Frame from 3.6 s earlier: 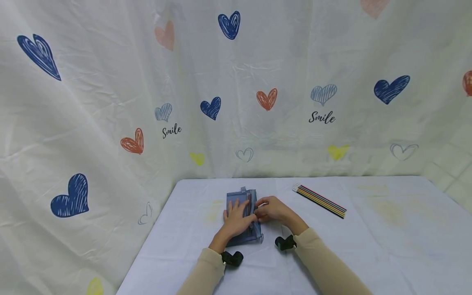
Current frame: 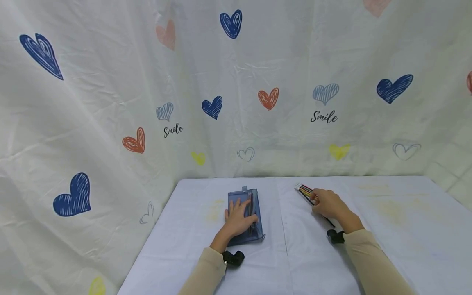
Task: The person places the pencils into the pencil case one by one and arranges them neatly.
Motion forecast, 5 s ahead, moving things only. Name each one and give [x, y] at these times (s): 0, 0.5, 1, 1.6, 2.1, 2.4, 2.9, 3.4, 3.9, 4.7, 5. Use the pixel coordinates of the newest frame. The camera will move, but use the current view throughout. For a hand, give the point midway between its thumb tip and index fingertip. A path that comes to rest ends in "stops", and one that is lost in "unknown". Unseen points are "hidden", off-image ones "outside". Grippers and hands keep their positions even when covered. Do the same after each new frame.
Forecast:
black striped pencil: [316, 208] [310, 205] [304, 203] [293, 208] [279, 215] [274, 218] [267, 218] [264, 216] [260, 217] [257, 215] hidden
right hand: [320, 205] [315, 202] [308, 200] [297, 204] [284, 211] [278, 214] [271, 214] [268, 211] [265, 211] stops

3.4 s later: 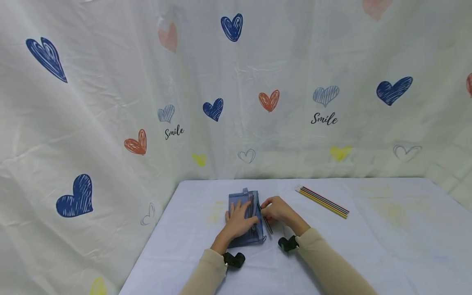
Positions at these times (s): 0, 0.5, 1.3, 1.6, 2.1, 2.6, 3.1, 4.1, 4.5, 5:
right hand: [268, 213] [266, 213] [264, 213] [263, 214] [262, 219] [269, 211] [295, 198] [326, 202] [324, 205] [321, 207]

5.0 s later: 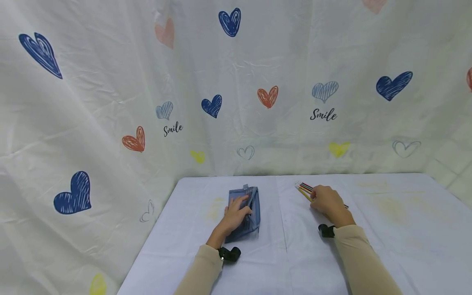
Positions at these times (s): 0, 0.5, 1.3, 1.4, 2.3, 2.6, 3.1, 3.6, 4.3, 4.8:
yellow pencil: [315, 205] [299, 201] [274, 210] [271, 212] [258, 211] [256, 211] hidden hidden hidden hidden
right hand: [320, 203] [304, 197] [278, 207] [275, 208] [262, 204] [261, 203] [259, 207] [260, 207] [266, 205] [305, 190]

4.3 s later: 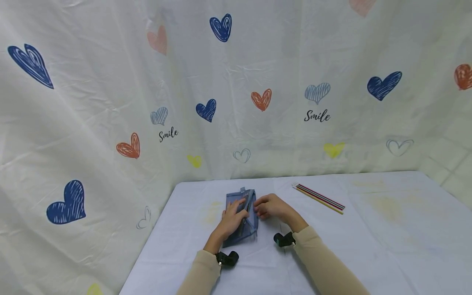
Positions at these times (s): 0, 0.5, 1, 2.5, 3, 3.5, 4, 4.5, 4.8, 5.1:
golden yellow pencil: [319, 201] [318, 200] [317, 200] [308, 201] [292, 200] [278, 205] [264, 206] [258, 207] [254, 209] [253, 210]
right hand: [262, 207] [301, 191] [321, 195] [311, 196] [297, 194] [284, 197] [272, 197] [266, 199] [262, 203] [261, 205]

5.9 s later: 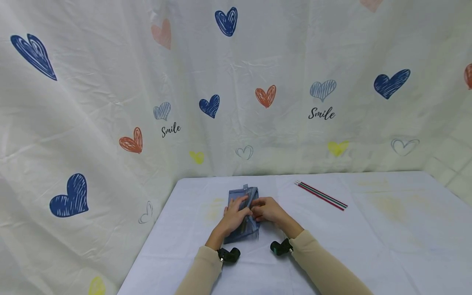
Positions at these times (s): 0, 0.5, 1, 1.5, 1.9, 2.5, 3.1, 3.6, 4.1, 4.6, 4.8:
red pencil: [320, 197] [320, 197] [320, 197] [320, 197] [320, 197] [321, 197] [318, 202] [319, 203] [315, 201] [308, 198] [304, 198]
right hand: [258, 208] [260, 208] [268, 205] [303, 190] [327, 195] [330, 200] [328, 205] [329, 207] [325, 205] [316, 201] [312, 202]

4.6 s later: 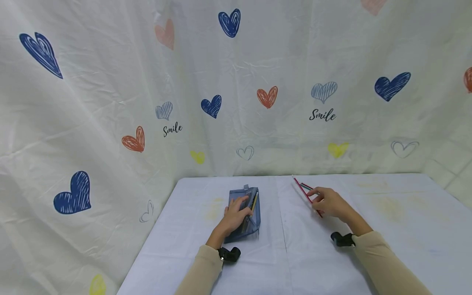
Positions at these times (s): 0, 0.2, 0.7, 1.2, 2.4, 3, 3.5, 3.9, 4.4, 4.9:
red pencil: [308, 198] [304, 199] [288, 209] [277, 216] [270, 212] [264, 214] [261, 215] [258, 213] hidden hidden
right hand: [317, 202] [312, 202] [296, 211] [285, 219] [277, 215] [270, 214] [266, 212] [262, 211] [261, 210] [267, 207]

